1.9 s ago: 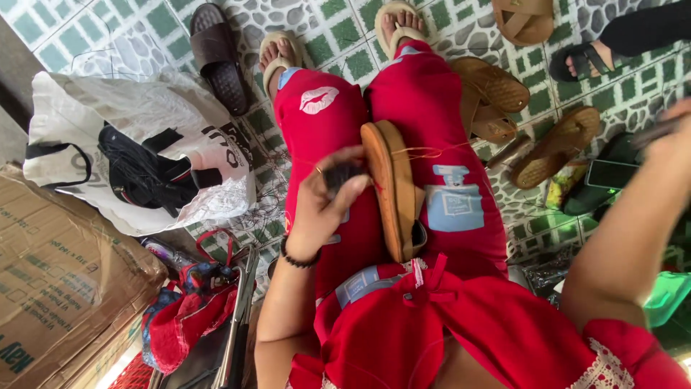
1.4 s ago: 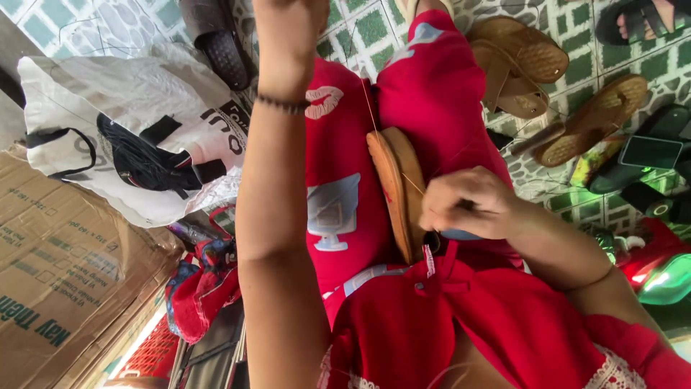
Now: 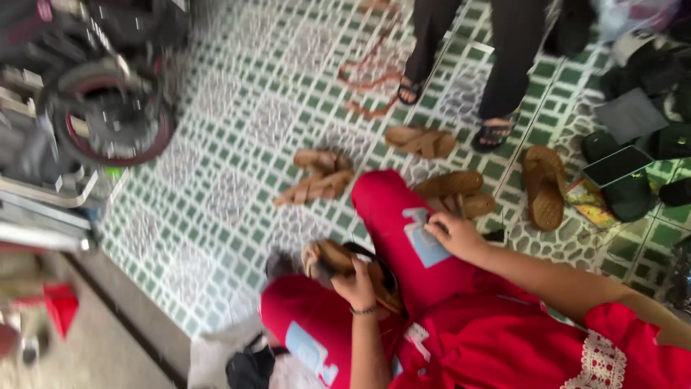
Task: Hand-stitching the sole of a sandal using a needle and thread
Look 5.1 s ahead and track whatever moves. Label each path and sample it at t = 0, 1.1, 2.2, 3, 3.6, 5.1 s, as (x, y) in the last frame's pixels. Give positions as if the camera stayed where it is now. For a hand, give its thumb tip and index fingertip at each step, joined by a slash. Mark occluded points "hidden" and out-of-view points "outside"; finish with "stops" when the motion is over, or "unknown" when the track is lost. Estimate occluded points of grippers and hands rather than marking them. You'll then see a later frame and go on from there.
dark-handled stitching awl: (441, 228) (413, 238) (413, 244) (410, 242) (408, 242) (408, 236)
left hand: (354, 254)/(351, 264) (369, 250)/(349, 257) (363, 261)/(325, 257) (363, 263)/(323, 258) (361, 260)/(321, 257) (369, 260)/(330, 256)
right hand: (429, 227)/(430, 223) (405, 242)/(408, 238) (404, 245)/(407, 241) (402, 245)/(405, 241) (400, 243)/(403, 238) (398, 236)/(402, 229)

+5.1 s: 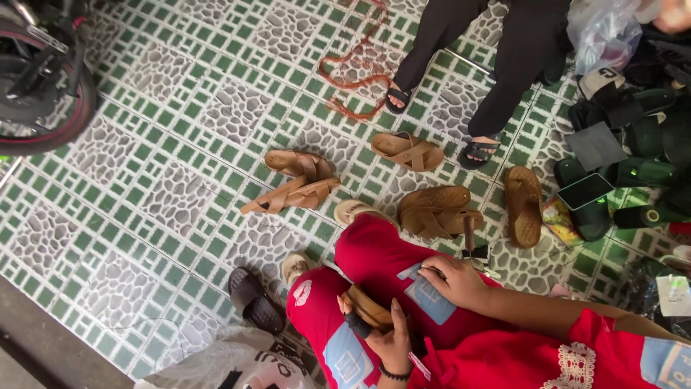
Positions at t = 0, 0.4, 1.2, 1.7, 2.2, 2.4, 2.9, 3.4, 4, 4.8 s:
tan sandal with orange sole: (369, 309) (368, 315) (354, 299) stops
dark-handled stitching awl: (435, 273) (430, 227) (386, 284) (368, 292) (358, 296) (367, 299) (355, 305) (349, 307) (381, 288) (377, 266)
thin orange thread: hidden hidden (357, 316) hidden hidden hidden hidden hidden (372, 323) hidden
left hand: (395, 304)/(349, 300) (393, 311)/(345, 306) (338, 328)/(297, 316) (364, 327)/(319, 285) (362, 321)/(320, 285) (366, 330)/(322, 288) (366, 329)/(317, 292) (343, 351)/(334, 344) (348, 325)/(332, 315) (372, 307)/(366, 299)
right hand: (424, 273)/(428, 265) (418, 238)/(414, 222) (390, 284)/(373, 286) (374, 293)/(355, 295) (368, 294)/(354, 292) (390, 308)/(364, 297) (367, 309)/(355, 302) (355, 302)/(339, 302) (396, 288)/(364, 298) (369, 280)/(367, 284)

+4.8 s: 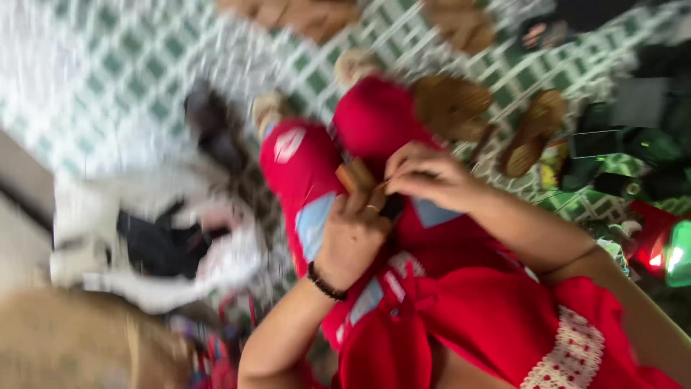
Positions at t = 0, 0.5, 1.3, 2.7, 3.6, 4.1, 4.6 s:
dark-handled stitching awl: (416, 175) (401, 220) (414, 214) (465, 189) (470, 189) (470, 189) hidden
stitching awl with light brown wooden handle: (482, 146) (482, 146) (482, 146) (482, 146) (473, 132) (495, 112) (466, 151)
left hand: (390, 216)/(386, 206) (390, 262)/(382, 249) (296, 182)/(299, 170) (260, 263)/(255, 257) (274, 263)/(267, 258) (300, 225)/(273, 214) (389, 182)/(328, 164)
right hand: (397, 187)/(393, 190) (378, 225)/(361, 220) (398, 224)/(395, 212) (468, 193)/(461, 194) (458, 135)/(468, 136) (502, 116)/(505, 103) (477, 136)/(457, 128)

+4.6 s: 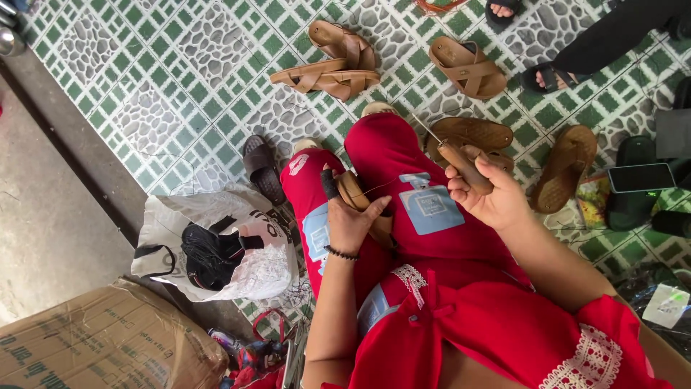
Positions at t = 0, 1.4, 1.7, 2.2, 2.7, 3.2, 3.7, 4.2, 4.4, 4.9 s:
tan sandal with orange sole: (362, 203) (355, 184) (358, 189) (330, 190) (337, 191) (346, 194) stops
stitching awl with light brown wooden handle: (462, 165) (434, 190) (424, 200) (379, 198) (375, 199) (365, 204) (351, 206) (361, 207) (379, 203) (415, 209)
thin orange thread: (378, 188) (378, 188) (378, 188) hidden hidden hidden hidden hidden (334, 228) (330, 207)
left hand: (394, 194)/(343, 177) (376, 191)/(331, 167) (386, 204)/(334, 172) (340, 230)/(301, 190) (353, 223)/(320, 176) (356, 224)/(319, 180) (329, 230)/(314, 216) (342, 229)/(329, 219) (338, 230)/(329, 221) (309, 198)/(305, 199)
right hand: (482, 160)/(464, 151) (428, 197)/(425, 181) (416, 207)/(406, 188) (380, 202)/(356, 199) (375, 205)/(354, 203) (366, 208)/(358, 205) (352, 216)/(344, 203) (363, 214)/(350, 209) (383, 210)/(360, 209) (408, 217)/(386, 192)

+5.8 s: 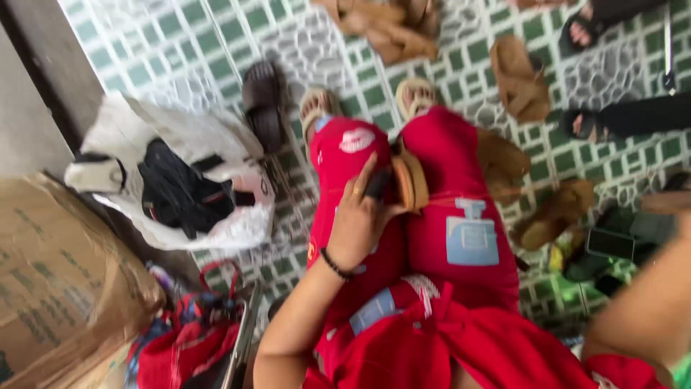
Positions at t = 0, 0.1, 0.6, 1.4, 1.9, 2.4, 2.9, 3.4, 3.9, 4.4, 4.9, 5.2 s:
tan sandal with orange sole: (407, 178) (406, 172) (393, 163) (393, 163) (397, 168) (393, 172) (396, 170) (399, 174) (403, 174) (392, 170) stops
stitching awl with light brown wooden handle: (664, 202) (629, 206) (467, 226) (440, 173) (428, 180) (420, 185) (433, 182) (436, 189) (421, 189) (418, 179) (420, 177) (426, 176)
thin orange thread: (459, 196) (445, 204) (385, 140) (374, 176) hidden hidden hidden hidden hidden hidden (372, 208) (390, 203)
left hand: (407, 208)/(386, 186) (402, 209)/(382, 179) (377, 92)/(383, 88) (362, 175)/(334, 123) (404, 203)/(386, 148) (394, 201)/(373, 161) (403, 202)/(382, 153) (407, 213)/(383, 157) (409, 209)/(384, 160) (380, 206)/(368, 196) (360, 224)/(352, 223) (404, 237)/(397, 228)
right hand: (606, 159)/(628, 136) (596, 159)/(613, 144) (445, 236)/(447, 235) (433, 176)/(415, 166) (428, 187)/(410, 180) (413, 189)/(411, 178) (438, 191)/(409, 179) (434, 199)/(403, 188) (415, 197)/(410, 181) (418, 184)/(405, 171) (418, 182)/(407, 176) (426, 184)/(415, 177)

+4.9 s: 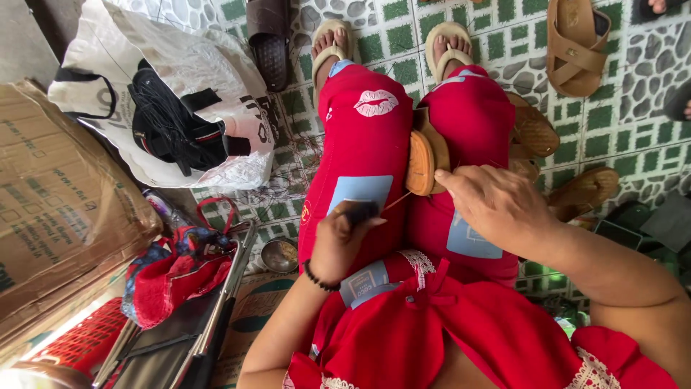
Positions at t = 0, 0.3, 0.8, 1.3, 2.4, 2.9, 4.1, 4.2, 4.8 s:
stitching awl with light brown wooden handle: (459, 182) (467, 182) (490, 184) (493, 213) outside (474, 224) (469, 175) (470, 176) (450, 180)
thin orange thread: (396, 201) (421, 208) (428, 179) (409, 172) (459, 196) (411, 126) hidden hidden hidden
left hand: (381, 217)/(372, 212) (428, 249)/(423, 236) (431, 196)/(421, 168) (397, 144)/(384, 136) (394, 214)/(408, 197) (417, 5)/(427, 0) (415, 195)/(411, 137) (415, 194)/(410, 138) (426, 202)/(413, 142)
right hand: (456, 186)/(444, 177) (464, 190)/(454, 181) (499, 182)/(457, 173) (456, 217)/(473, 170) outside/(690, 176) (439, 230)/(444, 231) (469, 182)/(440, 165) (469, 186)/(440, 166) (442, 185)/(443, 172)

